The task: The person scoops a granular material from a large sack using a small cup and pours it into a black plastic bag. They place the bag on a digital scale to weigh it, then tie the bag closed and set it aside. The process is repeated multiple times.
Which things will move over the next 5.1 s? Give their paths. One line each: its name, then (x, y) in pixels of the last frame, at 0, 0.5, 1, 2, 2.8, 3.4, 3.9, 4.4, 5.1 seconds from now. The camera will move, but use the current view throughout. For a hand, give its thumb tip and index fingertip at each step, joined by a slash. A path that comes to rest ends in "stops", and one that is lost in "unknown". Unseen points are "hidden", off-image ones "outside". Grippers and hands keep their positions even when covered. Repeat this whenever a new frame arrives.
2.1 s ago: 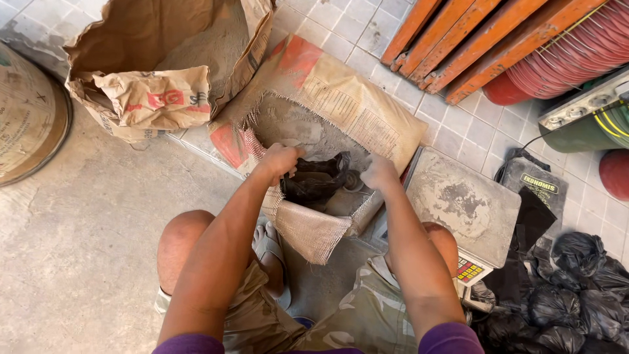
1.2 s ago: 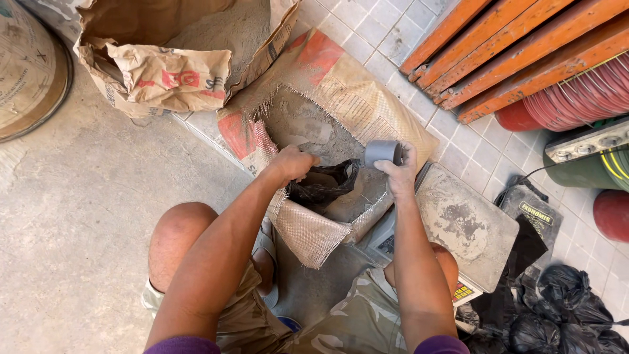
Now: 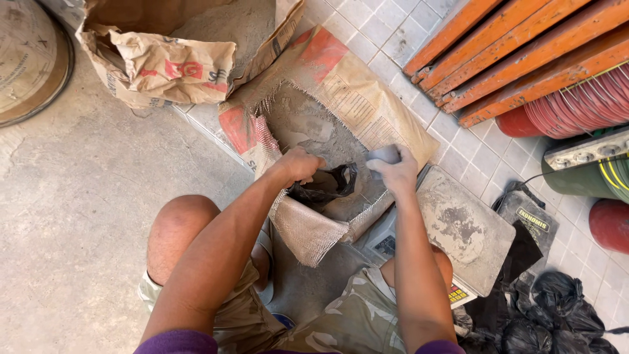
small gray plastic cup: (385, 155) (319, 177) (313, 175) (324, 181) (361, 173) (320, 181) (337, 174) (353, 168) (360, 187)
black plastic bag: (324, 185) (306, 194) (302, 191) (308, 191) (317, 188) (309, 197) (324, 181) (317, 186) (315, 192)
left hand: (322, 169)/(315, 173) (319, 164)/(321, 158) (308, 177)/(313, 170) (315, 170)/(310, 175) (319, 167)/(310, 180) (312, 186)/(311, 169) (307, 193)/(301, 174) (309, 182)/(302, 173) (308, 185)/(301, 181)
right hand: (366, 165)/(386, 149) (309, 195)/(319, 173) (315, 188)/(321, 167) (316, 196)/(320, 160) (355, 186)/(362, 165) (307, 195)/(316, 170) (305, 189)/(305, 174) (336, 186)/(356, 155) (320, 204)/(322, 200)

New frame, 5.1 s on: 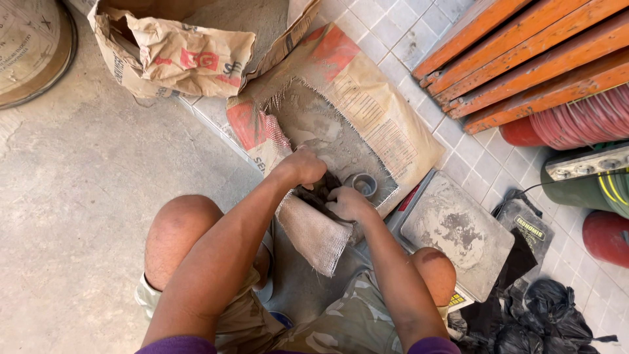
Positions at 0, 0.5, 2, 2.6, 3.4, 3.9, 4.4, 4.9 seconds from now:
black plastic bag: (319, 191) (328, 189) (503, 229) (516, 270) (527, 270) (533, 269) (510, 262) (521, 269)
left hand: (312, 183)/(306, 180) (312, 181)/(306, 177) (547, 198)/(542, 190) (536, 254)/(540, 243) (536, 264)/(520, 231) (548, 260)/(544, 261) (525, 253)/(523, 247) (533, 263)/(525, 246)
right hand: (324, 203)/(326, 199) (341, 193)/(347, 187) (513, 221)/(518, 224) (518, 270)/(522, 271) (532, 274)/(562, 286) (538, 262)/(554, 258) (518, 243)/(523, 246) (524, 255)/(550, 258)

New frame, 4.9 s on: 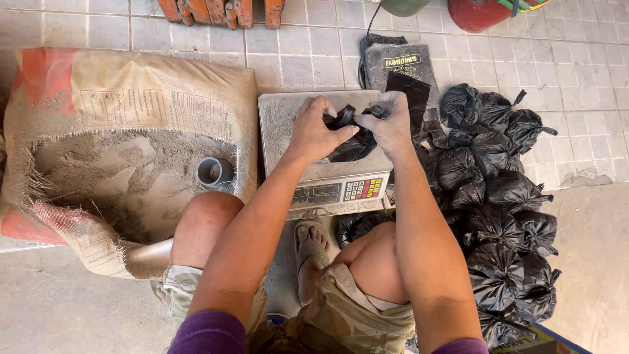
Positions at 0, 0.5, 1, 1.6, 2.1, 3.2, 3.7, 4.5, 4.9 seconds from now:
black plastic bag: (350, 138) (344, 138) (344, 138) (349, 137) (340, 143) (344, 141) (340, 140) stops
left hand: (350, 126)/(334, 116) (353, 140)/(323, 104) (351, 146)/(322, 105) (355, 127)/(356, 125) (354, 126)/(362, 117) (339, 117)/(348, 115) (337, 96)/(339, 102) (345, 106)/(348, 103) (348, 128)/(347, 108)
right hand: (355, 117)/(380, 98) (349, 134)/(380, 94) (353, 143)/(385, 100) (364, 106)/(369, 100) (344, 117)/(347, 111) (354, 121)/(351, 118) (351, 120)/(356, 120) (338, 121)/(341, 110) (349, 108)/(346, 105)

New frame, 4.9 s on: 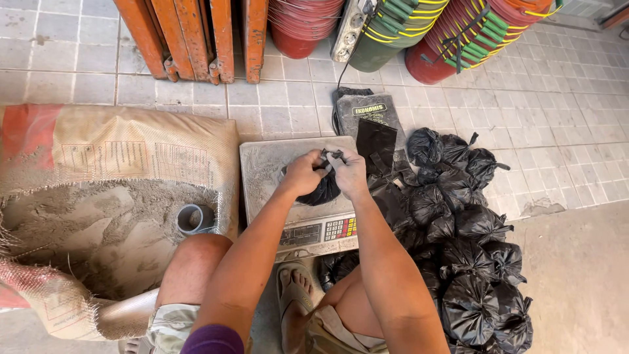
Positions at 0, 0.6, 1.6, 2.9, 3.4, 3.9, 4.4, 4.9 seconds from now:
black plastic bag: (318, 186) (312, 188) (310, 195) (366, 278) (379, 290) (365, 282) (360, 283) (358, 277)
left hand: (326, 171)/(323, 153) (326, 156)/(327, 160) (305, 178)/(309, 171) (405, 266)/(395, 265) (389, 270)/(381, 274) (407, 267)/(400, 264) (383, 278)/(380, 265) (388, 291)/(395, 258)
right hand: (326, 153)/(323, 150) (330, 162)/(329, 162) (329, 182)/(327, 165) (407, 271)/(405, 258) (431, 270)/(431, 252) (413, 274)/(405, 270) (411, 272)/(402, 268) (407, 271)/(402, 261)

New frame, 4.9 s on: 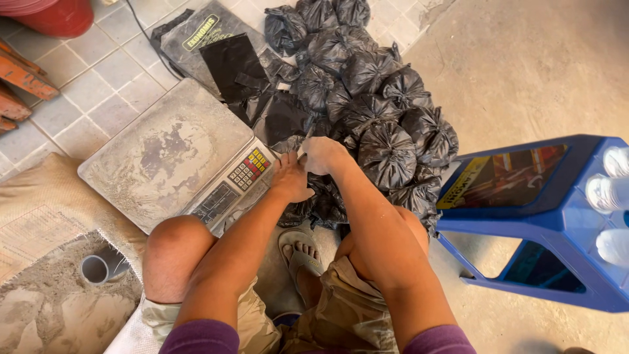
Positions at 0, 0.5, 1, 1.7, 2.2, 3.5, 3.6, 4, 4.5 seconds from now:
black plastic bag: (285, 118) (285, 118) (285, 118) (278, 113) (276, 109) (296, 85) (299, 87) (287, 105) (237, 120)
left hand: (311, 193)/(302, 160) (307, 199)/(297, 162) (282, 159)/(272, 133) (269, 152)/(262, 132) (269, 154)/(270, 130) (284, 115)/(264, 108) (275, 102)/(261, 106) (273, 102)/(270, 92) (211, 101)/(196, 100)
right hand: (311, 165)/(306, 159) (308, 166)/(303, 150) (285, 142)/(281, 120) (293, 137)/(291, 131) (289, 119)/(291, 121) (327, 60)/(324, 77) (323, 56)/(322, 75) (299, 66)/(302, 82) (256, 75)/(275, 62)

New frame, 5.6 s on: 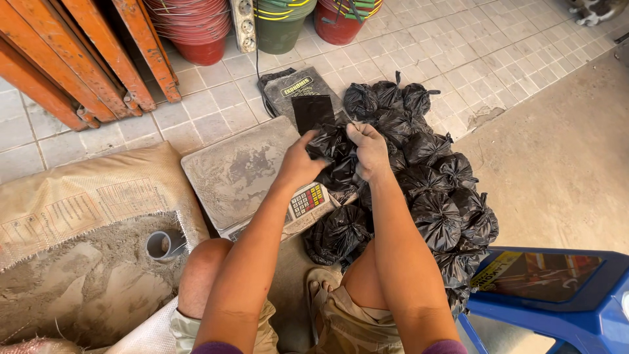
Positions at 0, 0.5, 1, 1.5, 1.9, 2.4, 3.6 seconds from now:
small gray plastic cup: (162, 245) (162, 245) (162, 245) (162, 245) (162, 245) (162, 245) (108, 249)
black plastic bag: (333, 149) (326, 137) (251, 142) (169, 178) (64, 258) (56, 262) (95, 305)
left hand: (326, 162)/(321, 132) (325, 164)/(299, 111) (219, 132)/(224, 131) (126, 190)/(140, 181) (30, 290)/(16, 277) (18, 309)/(21, 287) (49, 300)/(63, 296)
right hand: (352, 125)/(354, 132) (338, 147)/(346, 145) (251, 160)/(254, 148) (199, 174)/(180, 157) (103, 238)/(71, 226) (96, 229)/(96, 222) (120, 261)/(99, 262)

